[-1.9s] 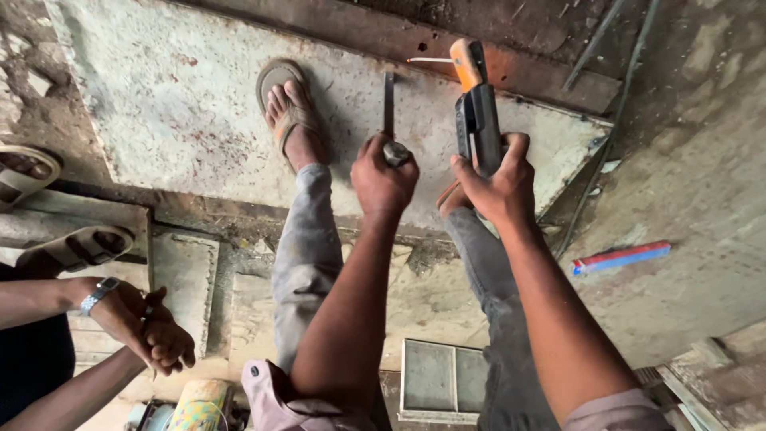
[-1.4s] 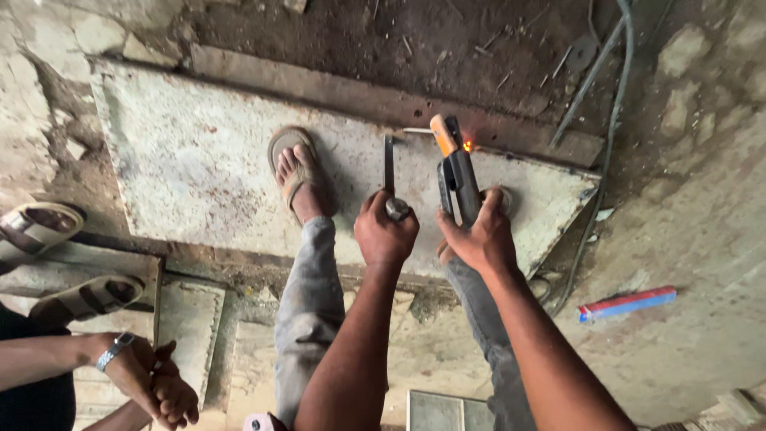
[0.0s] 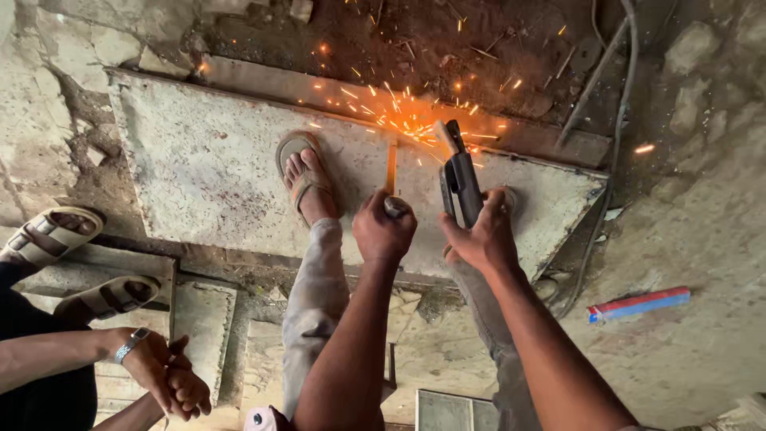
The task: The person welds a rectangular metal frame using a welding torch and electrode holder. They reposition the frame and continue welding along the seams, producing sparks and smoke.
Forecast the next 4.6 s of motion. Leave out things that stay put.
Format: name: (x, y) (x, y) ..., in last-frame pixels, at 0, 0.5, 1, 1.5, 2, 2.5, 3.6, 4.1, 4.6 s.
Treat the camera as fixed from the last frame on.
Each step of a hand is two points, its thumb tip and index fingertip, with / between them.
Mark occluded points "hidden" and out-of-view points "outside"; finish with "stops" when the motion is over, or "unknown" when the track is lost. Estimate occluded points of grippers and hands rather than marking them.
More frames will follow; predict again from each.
left hand: (398, 203)/(391, 196) (401, 206)/(391, 201) (402, 204)/(395, 200) (401, 199)/(395, 192) (402, 201)/(393, 202) (404, 201)/(394, 200) (404, 206)/(394, 201) (403, 197)/(395, 197) (413, 200)/(404, 196)

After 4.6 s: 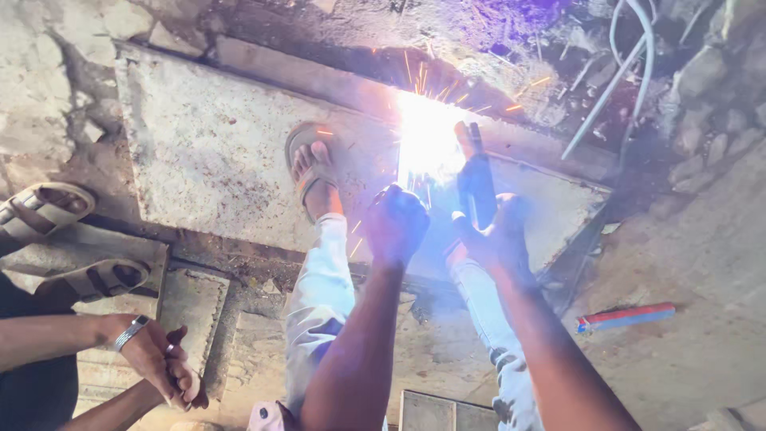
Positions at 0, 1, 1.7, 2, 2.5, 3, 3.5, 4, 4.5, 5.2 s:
black and orange electrode holder with rod: (476, 175) (496, 177) (448, 166) (415, 149) (377, 140) (369, 154) (367, 151) (369, 155) (369, 154) (367, 149)
metal-handled hammer: (403, 187) (373, 179) (272, 150) (285, 150) (298, 177) stops
left hand: (422, 201)/(413, 196) (385, 199)/(373, 188) (287, 167)/(274, 159) (294, 169)/(276, 158) (313, 201)/(291, 179) (310, 199)/(295, 183) (307, 195)/(296, 192) (306, 195)/(293, 190) (309, 197)/(299, 199) (310, 191)/(297, 191)
right hand: (458, 217)/(499, 200) (473, 220)/(516, 205) (430, 221)/(477, 195) (393, 203)/(442, 177) (357, 187)/(401, 166) (348, 200)/(398, 173) (345, 196)/(390, 171) (348, 202)/(398, 174) (349, 201)/(394, 175) (347, 194)/(392, 169)

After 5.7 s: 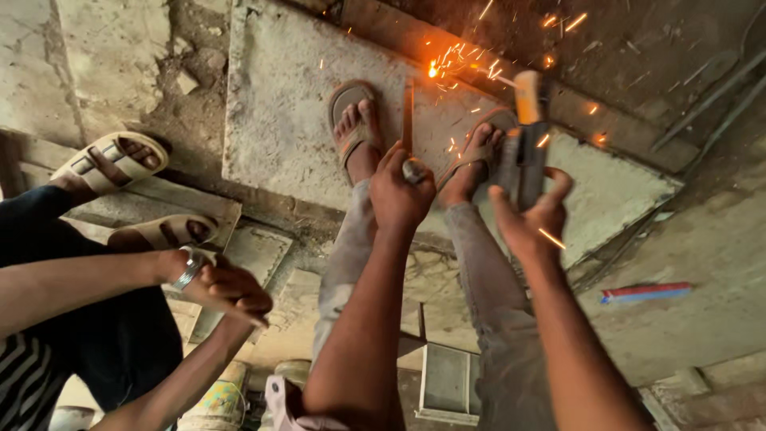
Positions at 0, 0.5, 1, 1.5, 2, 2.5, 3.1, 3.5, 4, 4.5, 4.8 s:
black and orange electrode holder with rod: (527, 146) (622, 262) (603, 412) (565, 414) (548, 275) (542, 250) (525, 280) (520, 290) (512, 304) (504, 321) (504, 321)
metal-handled hammer: (409, 144) (377, 173) (371, 220) (412, 264) (445, 260) (470, 256) (408, 237) (409, 270) stops
white rectangular metal panel with frame: (425, 138) (425, 138) (425, 138) (425, 138) (425, 138) (425, 138) (425, 138) (425, 138) (425, 138) (447, 136) (443, 132)
left hand: (419, 163)/(407, 151) (388, 191)/(372, 169) (372, 247)/(353, 229) (404, 280)/(402, 262) (447, 277)/(447, 271) (467, 270)/(467, 262) (403, 253)/(407, 239) (456, 258)/(448, 249) (426, 231)/(425, 219) (430, 223)/(431, 191) (415, 212)/(422, 192)
right hand: (495, 192)/(548, 172) (576, 292)/(649, 296) (562, 399)/(610, 408) (518, 392)/(557, 403) (528, 296)/(555, 308) (533, 268)/(553, 280) (528, 265)/(546, 279) (510, 299)/(533, 298) unknown

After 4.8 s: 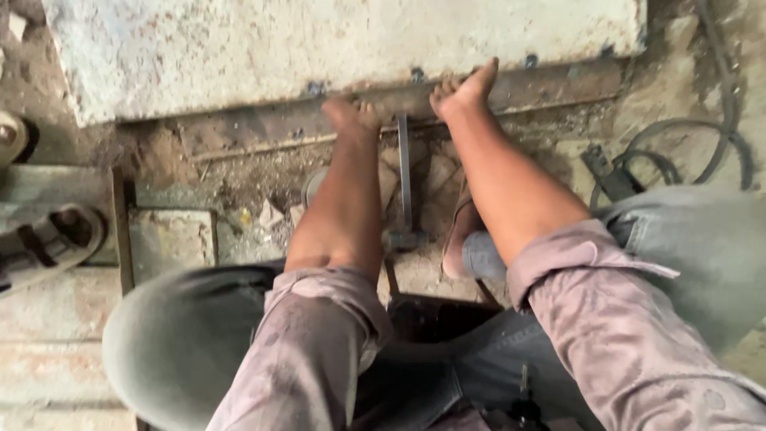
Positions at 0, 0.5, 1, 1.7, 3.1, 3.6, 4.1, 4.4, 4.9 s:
black and orange electrode holder with rod: (610, 175) (610, 175) (610, 175) (610, 175) (610, 175) (610, 175) (610, 175) (630, 186) (594, 165)
metal-handled hammer: (406, 204) (406, 204) (406, 204) (406, 204) (406, 204) (406, 204) (406, 204) (403, 187) (398, 188)
white rectangular metal panel with frame: (347, 26) outside outside outside outside (340, 6) stops
left hand: (343, 90)/(357, 88) (337, 78)/(350, 73) (324, 40)/(332, 29) (59, 52)/(100, 41) outside outside (418, 207)/(414, 190) (407, 219)/(403, 203) (411, 228)/(402, 209)
right hand: (509, 40)/(457, 58) (534, 44)/(468, 78) outside outside outside unknown

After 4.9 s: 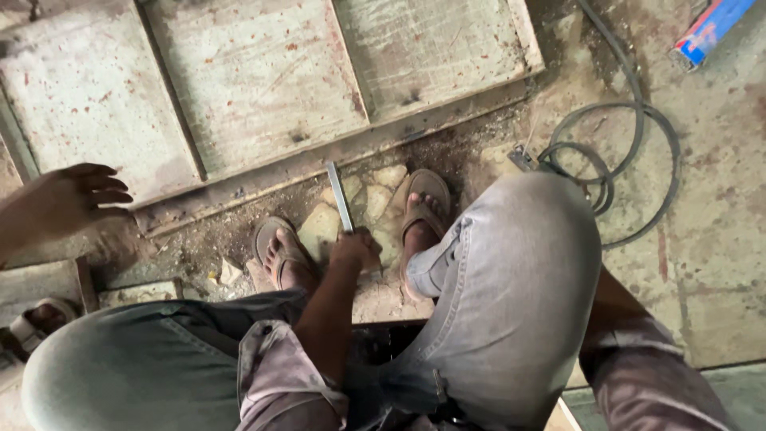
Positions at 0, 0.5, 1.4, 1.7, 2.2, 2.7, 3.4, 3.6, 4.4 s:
black and orange electrode holder with rod: (527, 163) (565, 154) (488, 1) outside outside outside outside outside outside
metal-handled hammer: (347, 223) (350, 220) (267, 72) outside outside outside outside outside outside
left hand: (378, 256)/(367, 240) (372, 247)/(361, 227) (293, 86)/(292, 80) outside outside outside outside outside outside
right hand: (538, 198)/(552, 187) (538, 178)/(558, 165) unknown

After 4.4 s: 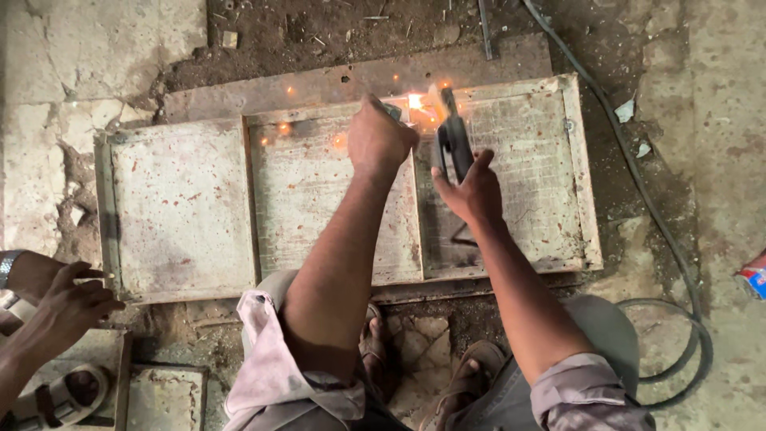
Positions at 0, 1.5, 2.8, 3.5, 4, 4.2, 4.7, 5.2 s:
left hand: (404, 132)/(379, 111) (406, 131)/(376, 112) (392, 126)/(371, 110) (399, 131)/(379, 113) (403, 130)/(385, 117) (404, 128)/(378, 102) (406, 131)/(383, 114) (412, 120)/(393, 118)
right hand: (432, 169)/(477, 154) (429, 175)/(470, 159) (434, 177)/(464, 162) (434, 172)/(464, 159) (437, 173)/(477, 152) (434, 172)/(477, 149) (430, 176)/(483, 152) (428, 179)/(473, 155)

